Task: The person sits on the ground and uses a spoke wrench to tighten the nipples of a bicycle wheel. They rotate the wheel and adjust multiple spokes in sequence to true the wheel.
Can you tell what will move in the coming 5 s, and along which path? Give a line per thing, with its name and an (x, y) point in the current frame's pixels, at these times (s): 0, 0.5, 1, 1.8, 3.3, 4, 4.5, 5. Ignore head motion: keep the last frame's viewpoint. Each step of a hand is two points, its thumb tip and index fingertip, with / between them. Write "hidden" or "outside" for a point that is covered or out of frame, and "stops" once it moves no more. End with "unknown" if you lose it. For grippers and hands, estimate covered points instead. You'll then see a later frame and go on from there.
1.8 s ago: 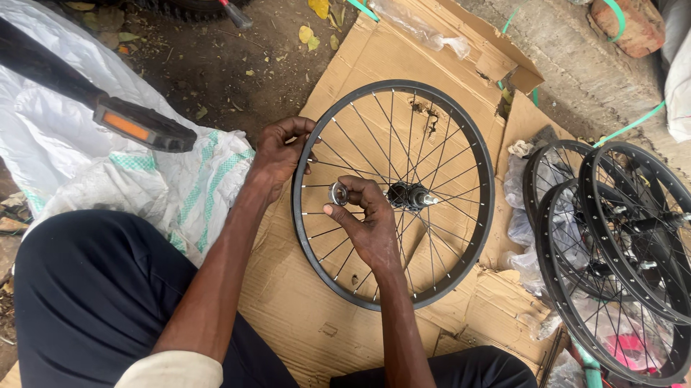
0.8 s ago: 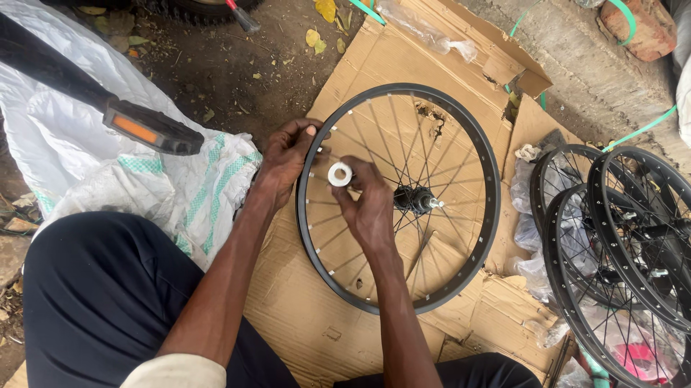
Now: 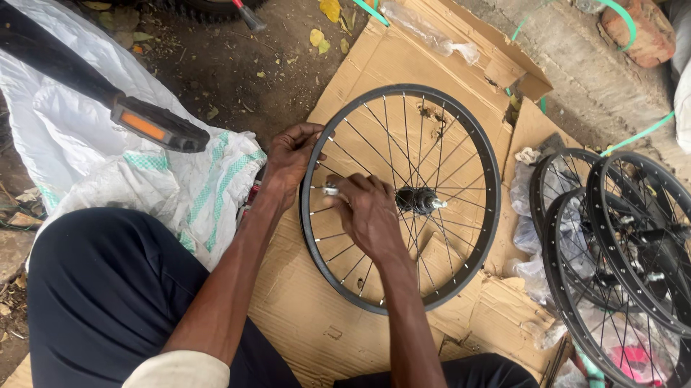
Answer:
round silver spoke wrench: (331, 191) (326, 189) (327, 185) (329, 185) (331, 157) (336, 161) (342, 186) (334, 188)
right hand: (332, 197)/(329, 176) (321, 200)/(329, 185) (320, 202)/(328, 180) (320, 201)/(331, 183) (331, 167)/(338, 155) (330, 174)/(334, 151) (334, 197)/(343, 167) (326, 203)/(327, 175)

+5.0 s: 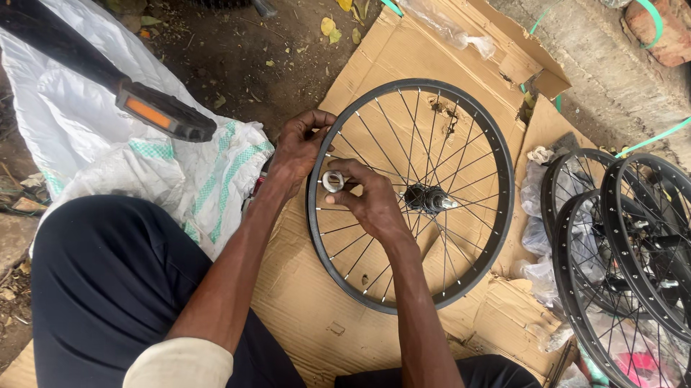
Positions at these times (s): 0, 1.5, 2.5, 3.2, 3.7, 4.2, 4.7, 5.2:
round silver spoke wrench: (334, 181) (333, 187) (344, 185) (348, 183) stops
right hand: (325, 196)/(326, 167) (325, 198)/(329, 180) (334, 196)/(345, 188) stops

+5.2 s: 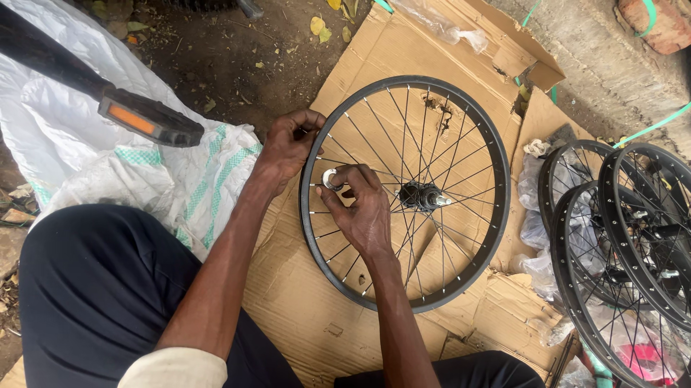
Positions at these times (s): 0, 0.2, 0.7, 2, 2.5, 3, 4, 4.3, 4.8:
black spoked bicycle wheel: (413, 194) (414, 195) (412, 192) (421, 193) (426, 195) (425, 199) stops
round silver spoke wrench: (333, 179) (332, 179) (348, 141) (332, 166) (338, 169) (336, 168) (335, 170) (338, 173) (331, 174)
left hand: (322, 136)/(327, 130) (323, 135)/(326, 131) (319, 112)/(327, 125) (326, 117)/(334, 128) (336, 125)/(340, 129) stops
right hand: (319, 189)/(334, 186) (319, 188)/(333, 185) (332, 150)/(347, 140) (324, 180)/(340, 165) (334, 177)/(350, 169) (332, 174)/(349, 165) (329, 181)/(342, 172) (334, 188)/(339, 181) (329, 179)/(343, 182)

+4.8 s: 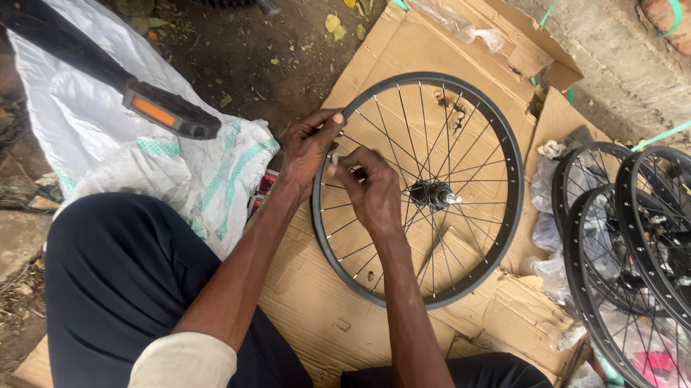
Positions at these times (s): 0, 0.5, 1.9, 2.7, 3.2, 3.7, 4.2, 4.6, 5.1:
round silver spoke wrench: (335, 163) (359, 141) (342, 151) (345, 149) (345, 150) (347, 152) (351, 144) (354, 138) (357, 134)
right hand: (332, 168)/(346, 171) (352, 155)/(366, 128) (331, 163)/(345, 142) (332, 164)/(348, 145) (336, 158)/(348, 146) (343, 162)/(358, 145) (353, 141)/(363, 147) (357, 137)/(359, 132) (344, 144)/(361, 134)

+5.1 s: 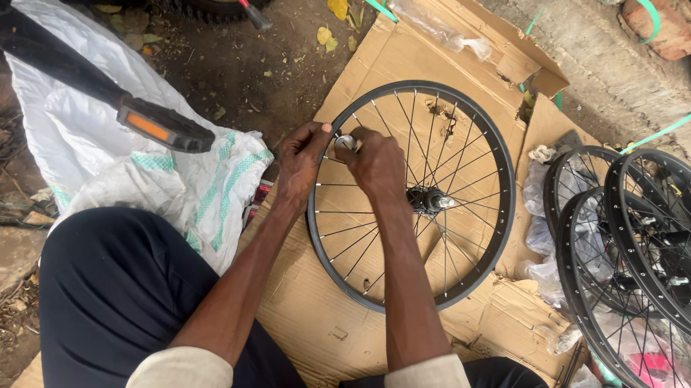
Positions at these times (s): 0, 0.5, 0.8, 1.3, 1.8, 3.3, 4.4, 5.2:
right hand: (333, 154)/(350, 143) (339, 150)/(355, 138) (340, 147)/(354, 144) (337, 152)/(355, 146) (338, 156)/(354, 142) (344, 156)/(358, 146) stops

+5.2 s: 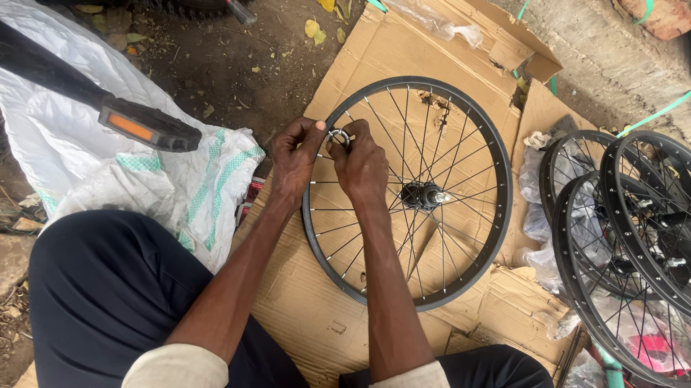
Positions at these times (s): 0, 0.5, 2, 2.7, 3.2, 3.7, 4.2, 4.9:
round silver spoke wrench: (339, 138) (339, 139) (356, 138) (341, 138) stops
right hand: (330, 143)/(348, 137) (332, 148)/(346, 136) (349, 147)/(366, 123) (327, 149)/(343, 137) (347, 147)/(352, 141) (337, 145)/(343, 138) stops

